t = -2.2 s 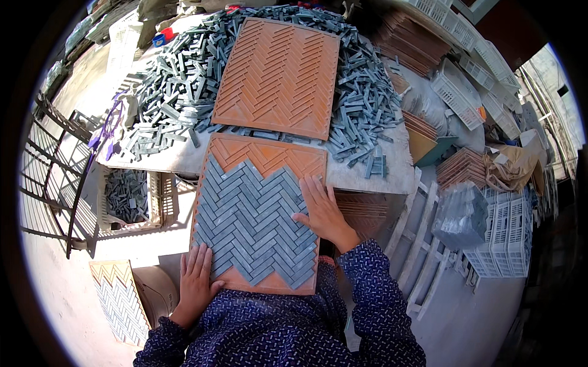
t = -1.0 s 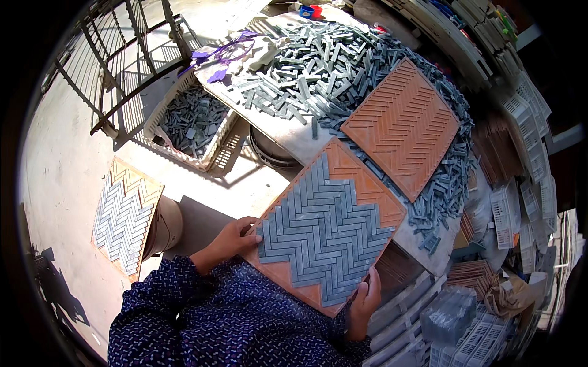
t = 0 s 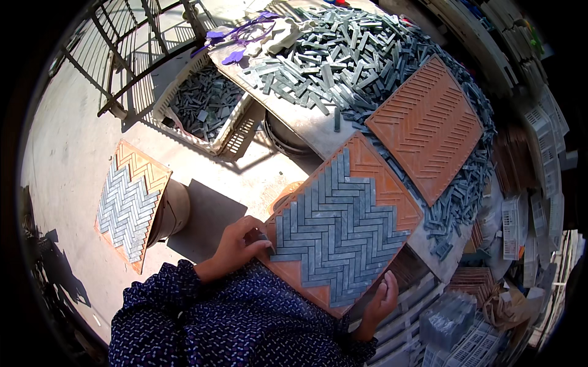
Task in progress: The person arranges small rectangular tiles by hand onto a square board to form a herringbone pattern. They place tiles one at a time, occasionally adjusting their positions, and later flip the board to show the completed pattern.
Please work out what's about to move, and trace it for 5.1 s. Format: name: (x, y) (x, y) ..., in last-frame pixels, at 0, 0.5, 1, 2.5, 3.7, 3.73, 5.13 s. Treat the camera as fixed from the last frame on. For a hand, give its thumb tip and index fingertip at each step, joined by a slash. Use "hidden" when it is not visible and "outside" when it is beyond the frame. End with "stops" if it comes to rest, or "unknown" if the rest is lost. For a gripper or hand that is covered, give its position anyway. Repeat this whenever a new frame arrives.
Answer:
left hand: (264, 244)/(265, 233) (254, 240)/(258, 231) (265, 231)/(265, 222) (269, 241)/(279, 228) (283, 229)/(292, 217) (283, 229)/(292, 217) (295, 213)/(308, 200)

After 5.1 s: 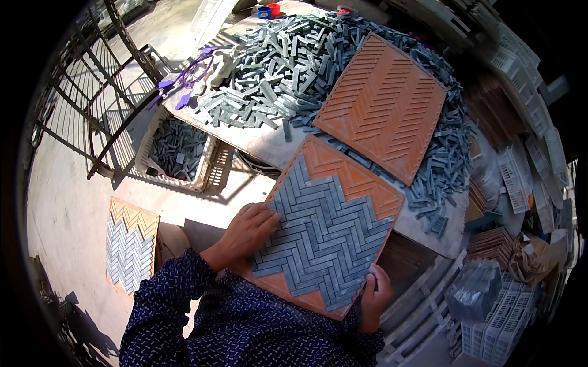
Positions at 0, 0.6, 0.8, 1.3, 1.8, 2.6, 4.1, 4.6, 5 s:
orange board filled with gray herringbone tiles: (319, 228) (319, 228) (318, 228) (319, 226) (321, 227) (319, 228) (267, 225) (264, 217) (264, 220)
left hand: (270, 229)/(279, 213) (278, 221)/(284, 205) (278, 220)/(284, 205) (280, 216)/(287, 204) (288, 204)/(293, 193) (279, 196)/(272, 177) (202, 247)/(219, 232) (199, 229)/(222, 224) (206, 236)/(221, 226)
right hand: (371, 276)/(373, 267) (371, 276)/(373, 268) (371, 276)/(373, 268) (369, 275)/(372, 267) (369, 275)/(372, 267) (372, 280)/(375, 270) (326, 274)/(305, 268) (364, 243)/(340, 230) (368, 243)/(347, 229)

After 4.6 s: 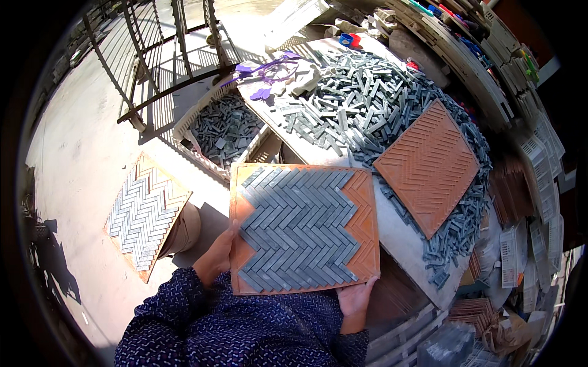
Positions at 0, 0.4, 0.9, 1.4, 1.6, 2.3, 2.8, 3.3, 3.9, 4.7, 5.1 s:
orange board filled with gray herringbone tiles: (301, 228) (301, 231) (298, 226) (286, 228) (234, 226) (146, 214) (153, 212) (155, 210) (154, 211) (148, 214) (150, 203)
empty orange herringbone mold board: (429, 168) (429, 168) (429, 168) (429, 168) (429, 168) (429, 168) (429, 168) (429, 168) (429, 168) (429, 168) (441, 171)
left hand: (238, 218)/(259, 221) (245, 228)/(260, 223) (235, 232)/(250, 228) (214, 234)/(235, 233) (166, 248)/(186, 241) (116, 251)/(124, 237) (122, 251)/(132, 243) (123, 246)/(134, 259) (116, 242)/(128, 241) (115, 248)/(121, 244) (116, 203)/(114, 198)
right hand: (379, 276)/(359, 260) (382, 277)/(364, 261) (384, 277)/(367, 263) (372, 277)/(357, 271) (370, 273)/(356, 270) (369, 274)/(357, 273) (369, 277)/(359, 275) (372, 273)/(359, 272) (368, 273)/(355, 272) (366, 270)/(358, 266) (422, 216)/(407, 208)

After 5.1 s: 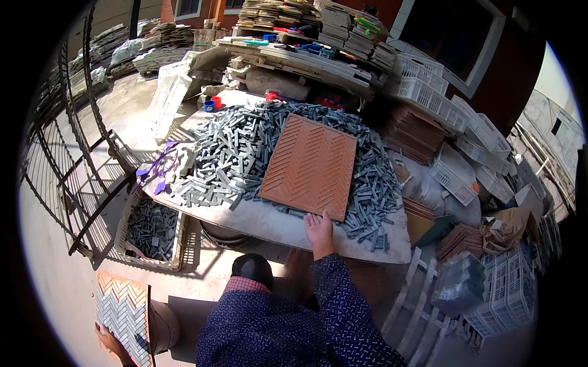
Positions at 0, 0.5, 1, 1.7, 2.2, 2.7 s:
orange board filled with gray herringbone tiles: (124, 319) (115, 303) stops
empty orange herringbone mold board: (311, 166) (307, 179) (300, 297) (297, 273) (295, 273) (299, 268)
left hand: (98, 328)/(95, 325) (165, 270)/(176, 266) (241, 305)/(243, 294) (256, 259)/(251, 234) (270, 259)/(268, 238) (272, 262)/(271, 240)
right hand: (325, 208)/(312, 211) (329, 223)/(329, 215) (313, 353)/(308, 352) (353, 246)/(373, 230) (307, 212)/(321, 197) (355, 202)/(362, 201)

